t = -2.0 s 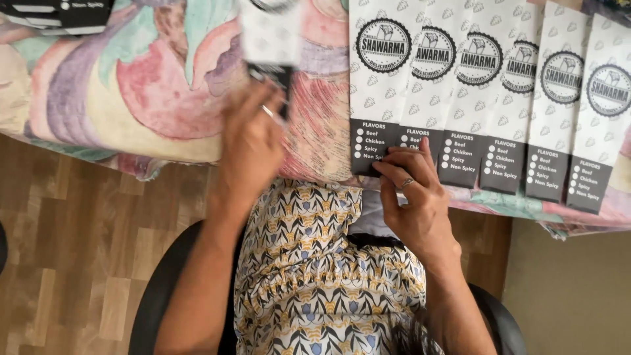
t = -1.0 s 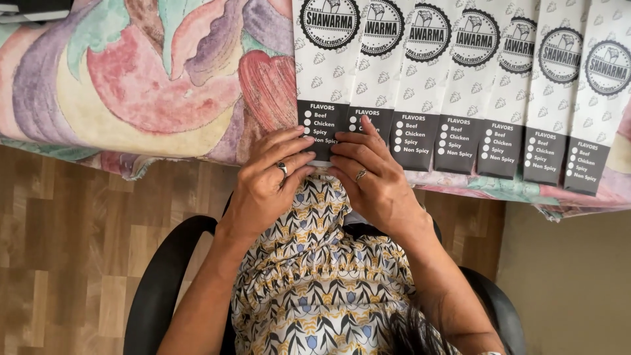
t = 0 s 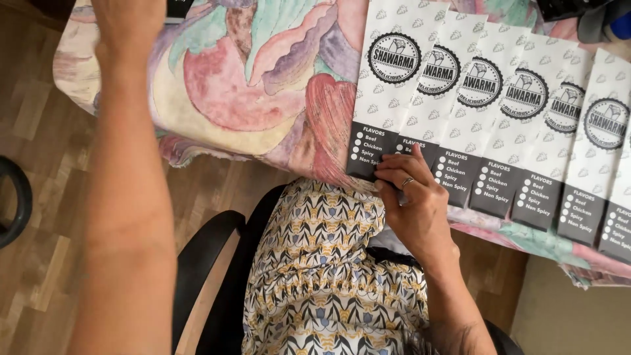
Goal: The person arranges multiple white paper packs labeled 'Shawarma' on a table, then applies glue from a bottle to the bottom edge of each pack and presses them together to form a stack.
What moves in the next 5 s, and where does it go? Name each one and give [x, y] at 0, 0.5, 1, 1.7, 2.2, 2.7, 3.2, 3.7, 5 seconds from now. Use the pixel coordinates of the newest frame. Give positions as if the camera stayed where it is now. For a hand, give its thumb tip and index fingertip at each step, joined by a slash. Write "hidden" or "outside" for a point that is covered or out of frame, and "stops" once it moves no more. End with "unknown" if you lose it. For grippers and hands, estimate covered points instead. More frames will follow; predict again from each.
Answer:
white Shawarma paper pack: hidden [331, 61] [335, 77] [334, 81] [331, 86] [331, 87] [333, 76] stops
white Shawarma paper pack: hidden [276, 50] [286, 63] [287, 75] [286, 79] [286, 79] [287, 78] [289, 77] [295, 67]
right hand: [379, 180]/[375, 174] [381, 180]/[366, 169] [378, 178]/[367, 167] [317, 171]/[323, 158] [325, 166]/[328, 164] [333, 165]/[327, 156] [332, 166]/[326, 154] [280, 160]/[286, 155] [299, 149]/[293, 146]

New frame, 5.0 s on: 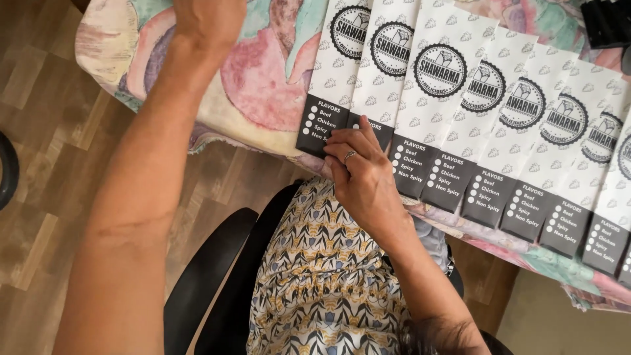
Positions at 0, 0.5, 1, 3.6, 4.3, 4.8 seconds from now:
white Shawarma paper pack: hidden [291, 44] [301, 58] [311, 55] stops
right hand: [329, 155]/[323, 151] [329, 152]/[319, 141] [320, 151]/[311, 142] [283, 141]/[286, 137] [282, 139]/[267, 124] [234, 119]/[240, 115]

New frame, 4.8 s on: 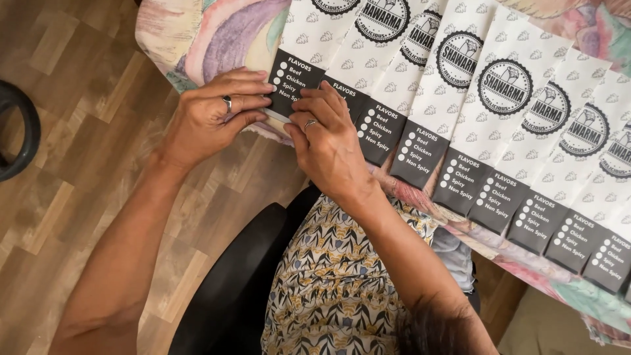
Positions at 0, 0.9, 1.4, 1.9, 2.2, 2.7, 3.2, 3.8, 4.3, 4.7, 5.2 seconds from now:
left hand: [270, 114]/[271, 101] [275, 97]/[270, 101] [269, 104]/[272, 97] [288, 138]/[289, 127] [488, 164]/[512, 152] outside outside [630, 305]/outside outside outside outside
right hand: [285, 120]/[291, 116] [296, 115]/[297, 119] [300, 125]/[295, 123] [412, 147]/[411, 136] outside outside outside outside outside outside outside

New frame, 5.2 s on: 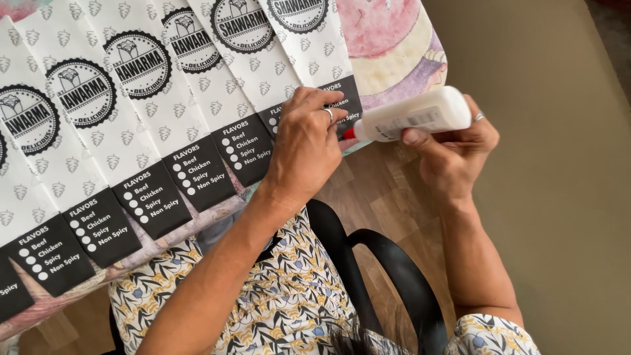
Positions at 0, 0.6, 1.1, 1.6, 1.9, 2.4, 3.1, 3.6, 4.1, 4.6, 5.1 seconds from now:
white glue bottle with red tip: [411, 116] [404, 120] [441, 117] [345, 137] [381, 123] [391, 121] [360, 132] [392, 124] [295, 158] [290, 159] [320, 150]
left hand: [353, 134]/[344, 112] [355, 143]/[346, 102] [304, 142]/[299, 137] [302, 170]/[295, 135] [303, 169]/[297, 138] [304, 150]/[295, 137] [274, 141]/[293, 133] [264, 147]/[259, 140] [259, 193]/[248, 161] [261, 192]/[249, 160] [258, 173]/[249, 166]
right hand: [404, 135]/[427, 112] [400, 139]/[424, 109] [439, 131]/[457, 137] [342, 156]/[382, 163] [376, 141]/[403, 130] [388, 140]/[416, 132] [360, 151]/[380, 127] [395, 138]/[421, 140] [304, 176]/[331, 170] [305, 174]/[321, 156] [329, 166]/[352, 153]

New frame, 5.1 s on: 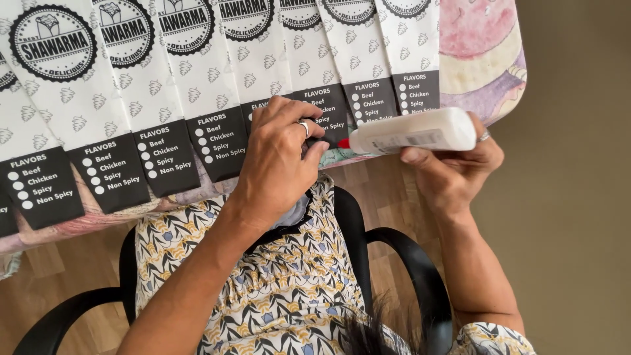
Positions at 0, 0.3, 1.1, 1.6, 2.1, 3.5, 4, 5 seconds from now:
white glue bottle with red tip: [412, 133] [388, 132] [441, 128] [351, 138] [362, 135] [326, 144] [376, 132] [270, 152]
left hand: [325, 145]/[321, 136] [303, 135]/[319, 127] [321, 133]/[326, 122] [280, 177]/[275, 145] [282, 176]/[276, 145] [255, 159]/[271, 143] [230, 151]/[229, 143] [237, 192]/[228, 163]
right hand: [404, 153]/[429, 146] [380, 154]/[402, 149] [438, 143]/[463, 149] [346, 160]/[387, 169] [361, 158]/[402, 168] [322, 164]/[353, 165] [378, 151]/[428, 141] [269, 173]/[288, 156]

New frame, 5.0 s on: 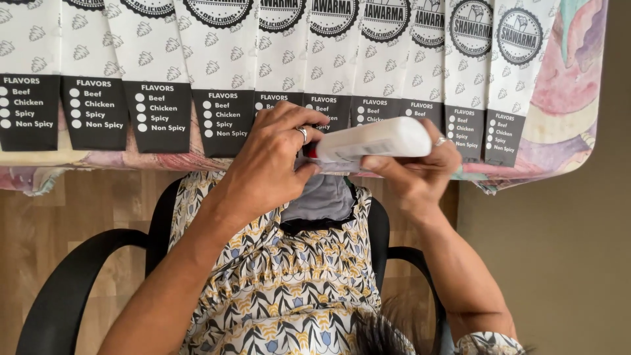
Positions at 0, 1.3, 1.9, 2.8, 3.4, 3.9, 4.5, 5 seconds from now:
white glue bottle with red tip: [373, 142] [381, 142] [398, 129] [321, 130] [326, 141] [340, 137] [353, 127] [265, 126]
left hand: [318, 171]/[322, 142] [305, 147]/[324, 136] [279, 137]/[278, 130] [269, 166]/[273, 135] [261, 151]/[274, 132] [255, 148]/[278, 131] [227, 134]/[227, 123] [220, 168]/[224, 142]
right hand: [367, 160]/[386, 150] [379, 162]/[396, 156] [397, 149]/[415, 135] [318, 149]/[342, 151] [325, 161]/[350, 167] [345, 159]/[381, 152] [349, 150]/[366, 139] [259, 147]/[291, 148]

